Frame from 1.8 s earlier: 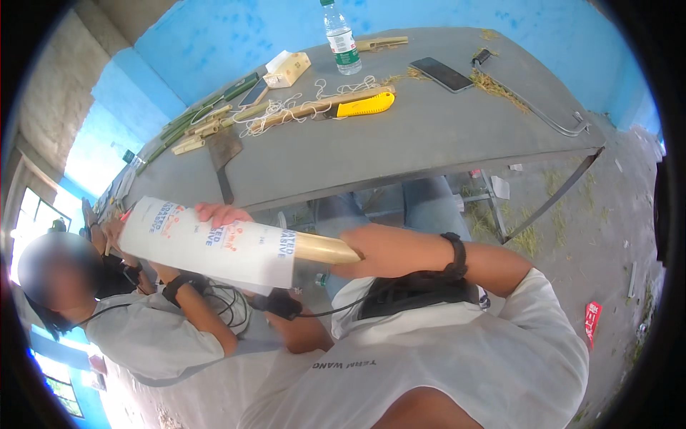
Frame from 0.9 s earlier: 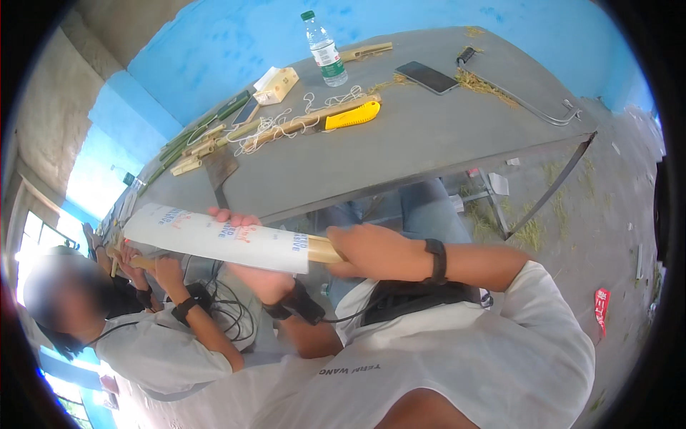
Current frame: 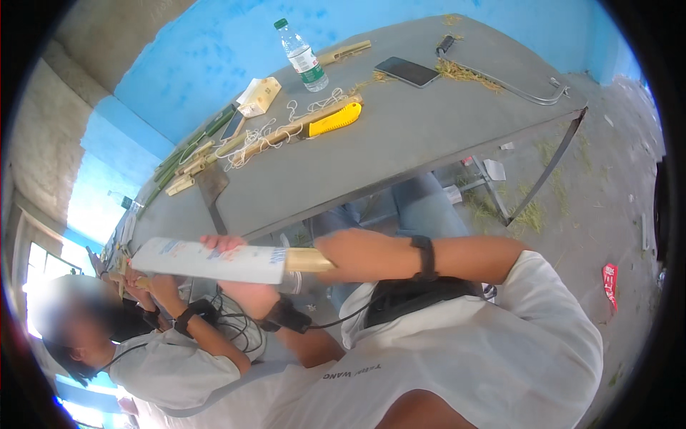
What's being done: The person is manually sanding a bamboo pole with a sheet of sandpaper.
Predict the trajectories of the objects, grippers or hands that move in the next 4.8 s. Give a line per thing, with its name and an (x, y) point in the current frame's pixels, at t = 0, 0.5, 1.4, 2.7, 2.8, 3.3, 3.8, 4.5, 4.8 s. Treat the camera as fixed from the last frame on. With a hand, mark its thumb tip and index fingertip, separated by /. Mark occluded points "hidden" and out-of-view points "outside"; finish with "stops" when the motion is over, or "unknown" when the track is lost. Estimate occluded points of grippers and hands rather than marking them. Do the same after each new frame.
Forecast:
white-backed sandpaper sheet: (209, 261) (205, 260) (206, 259) (240, 243) (212, 255) (236, 245) (192, 249) (235, 238) (241, 235)
split bamboo strip: (295, 260) (294, 266) (302, 255) (295, 252) (311, 253) (347, 250) (268, 241) (307, 253) (308, 256)
left hand: (209, 252)/(207, 240) (203, 257)/(204, 242) (203, 254)/(201, 236) (229, 240)/(227, 219) (211, 246)/(209, 226) (220, 234)/(225, 214) (173, 256)/(187, 224) (215, 242)/(233, 223) (222, 233)/(240, 216)
right hand: (326, 281)/(330, 260) (330, 288)/(337, 265) (351, 276)/(361, 254) (354, 270)/(366, 250) (360, 271)/(372, 250) (353, 267)/(362, 246) (323, 192)/(324, 200) (392, 64)/(378, 91) (379, 68)/(376, 96)

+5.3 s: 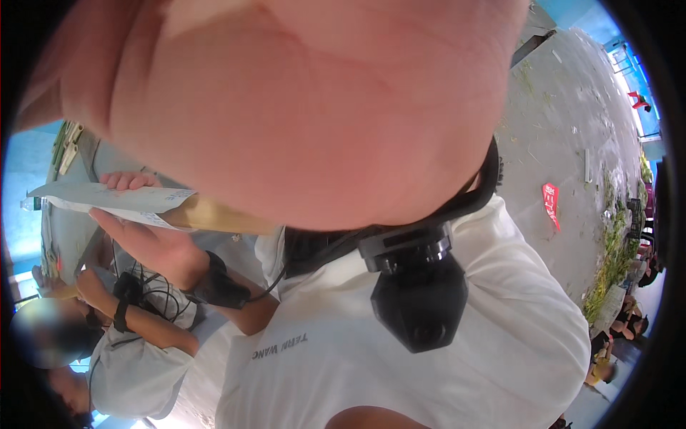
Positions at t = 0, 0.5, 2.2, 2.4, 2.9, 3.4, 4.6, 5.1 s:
white-backed sandpaper sheet: (113, 201) (110, 202) (78, 191) (89, 153) (83, 180) (84, 208) (101, 178) (108, 193)
split bamboo strip: (188, 212) (183, 209) (207, 162) (211, 164) (219, 168) (210, 174) (217, 167) (235, 173)
left hand: (100, 208)/(111, 182) (90, 205)/(100, 177) (66, 183)/(63, 144) (85, 161)/(91, 118) (71, 184)/(72, 134) (70, 211)/(66, 164) (81, 210)/(89, 156) (92, 227)/(100, 171)
right hand: outside outside (271, 182)/(282, 144) (245, 180)/(260, 142) (222, 184)/(234, 148) (226, 197)/(238, 159) (276, 184)/(284, 151) (263, 192)/(269, 159)

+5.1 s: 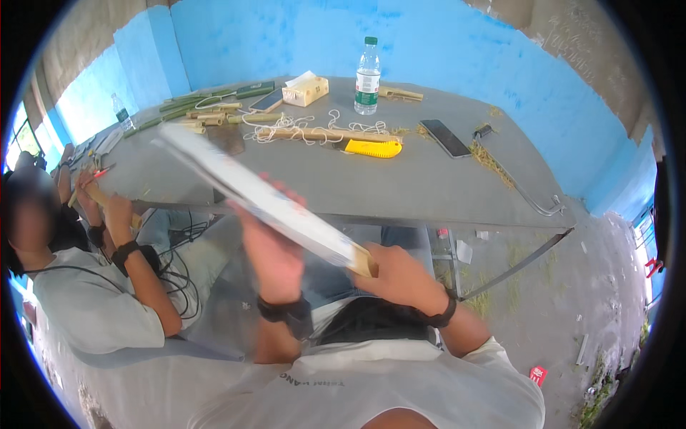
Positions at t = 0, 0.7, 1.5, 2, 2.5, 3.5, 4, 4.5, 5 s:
white-backed sandpaper sheet: (257, 198) (232, 197) (238, 198) (261, 209) (285, 210) (236, 202) (252, 190) (229, 187) (200, 189)
split bamboo strip: (356, 258) (293, 225) (324, 246) (359, 270) (392, 274) (340, 251) (351, 250) (328, 242) (292, 231)
left hand: (226, 204)/(260, 180) (216, 201)/(246, 179) (227, 198)/(256, 179) (256, 204)/(272, 184) (267, 207)/(286, 185) (231, 198)/(243, 171) (230, 195)/(257, 176) (218, 185)/(235, 164) (206, 181)/(212, 159)
right hand: (357, 280)/(367, 263) (375, 279)/(381, 263) (355, 279)/(364, 264) (360, 288)/(370, 274) (372, 288)/(379, 272) (361, 283)/(371, 269) (349, 271)/(363, 259) (346, 271)/(359, 257) (354, 277)/(366, 263)

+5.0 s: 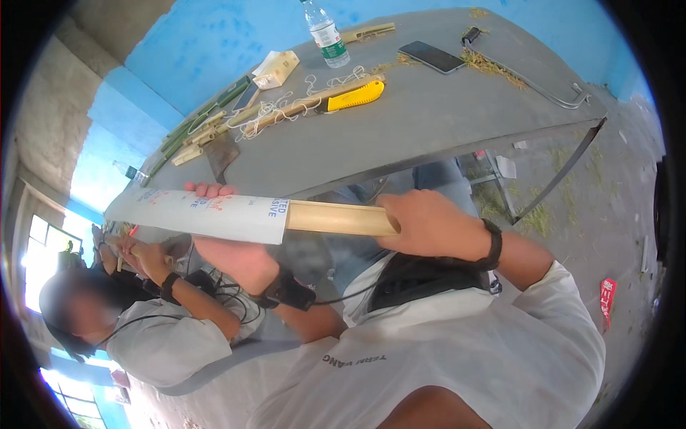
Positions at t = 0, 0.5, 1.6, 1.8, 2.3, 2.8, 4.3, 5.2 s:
white-backed sandpaper sheet: (196, 214) (246, 207) (246, 215) (216, 226) (269, 199) (239, 200) (279, 224) (283, 219)
split bamboo strip: (292, 216) (358, 220) (357, 222) (305, 220) (380, 220) (330, 209) (252, 109) (278, 95)
left hand: (198, 206)/(194, 184) (220, 205)/(221, 181) (220, 210)/(231, 185) (214, 211)/(217, 183) (248, 195)/(254, 168) (246, 185)/(244, 163) (274, 216)/(283, 198) (279, 217)/(292, 192)
right hand: (374, 238)/(385, 219) (370, 238)/(382, 220) (371, 240)/(384, 222) (376, 242)/(389, 225) (378, 239)/(390, 224) (386, 237)/(397, 225) (331, 63)/(344, 46) (392, 81)/(384, 73)

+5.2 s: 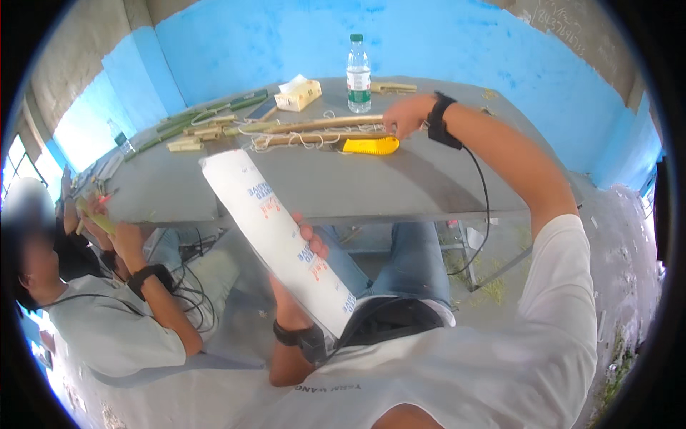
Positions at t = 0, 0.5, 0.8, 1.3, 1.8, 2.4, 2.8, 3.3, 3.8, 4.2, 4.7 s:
white-backed sandpaper sheet: (281, 238) (276, 240) (271, 239) (256, 239) (257, 243) (272, 229) (279, 170) (261, 99) (307, 95) (309, 125) (335, 144)
split bamboo strip: (325, 137) (320, 97) (344, 72) (385, 35) (413, 58) (421, 88) (422, 89) (419, 122) (434, 96) (463, 97) (472, 103)
left hand: (278, 235)/(296, 215) (274, 233)/(294, 218) (270, 232)/(290, 216) (254, 235)/(268, 218) (256, 235)/(270, 219) (242, 222)/(278, 208) (228, 176)/(257, 155) (244, 135)/(225, 116) (290, 151)/(247, 118) (294, 175)/(251, 133) (324, 181)/(299, 139)
right hand: (403, 140)/(398, 131) (368, 71)/(376, 68) (357, 23)/(368, 23) outside (361, 4)/outside (411, 1)/(428, 13) outside/(424, 11) (460, 30)/(453, 37) (533, 27)/(511, 22) (585, 55)/(557, 39) (620, 90)/(586, 51)

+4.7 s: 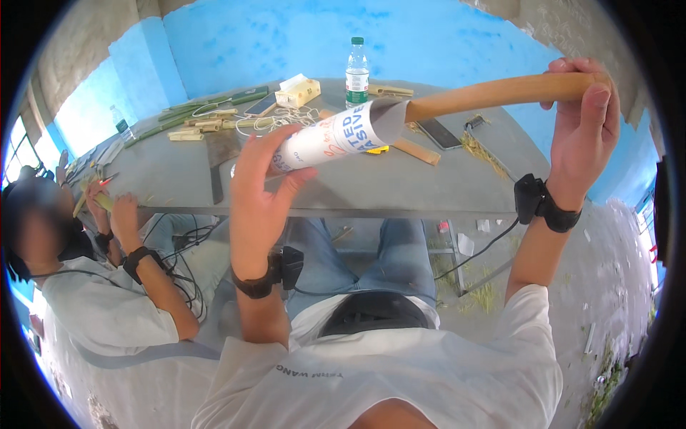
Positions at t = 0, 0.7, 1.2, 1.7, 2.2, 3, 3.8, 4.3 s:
white-backed sandpaper sheet: (327, 137) (316, 136) (317, 134) (327, 145) (326, 174) (287, 173) (271, 168) (276, 164)
split bamboo strip: (450, 101) (468, 101) (491, 108) (459, 110) (409, 198) (384, 201) (348, 203) (343, 209)
left hand: (314, 171)/(294, 131) (298, 163)/(287, 125) (274, 163)/(268, 128) (311, 182)/(296, 138) (334, 204)/(326, 156) (319, 195)/(322, 159) (336, 214)/(334, 167) (321, 203)/(302, 164)
right hand: (602, 91)/(570, 55) (626, 118)/(592, 60) (626, 148)/(566, 71) (516, 101)/(485, 68) (472, 276)/(466, 217) (506, 210)/(481, 193) (422, 222)/(409, 216) (390, 239)/(388, 230)

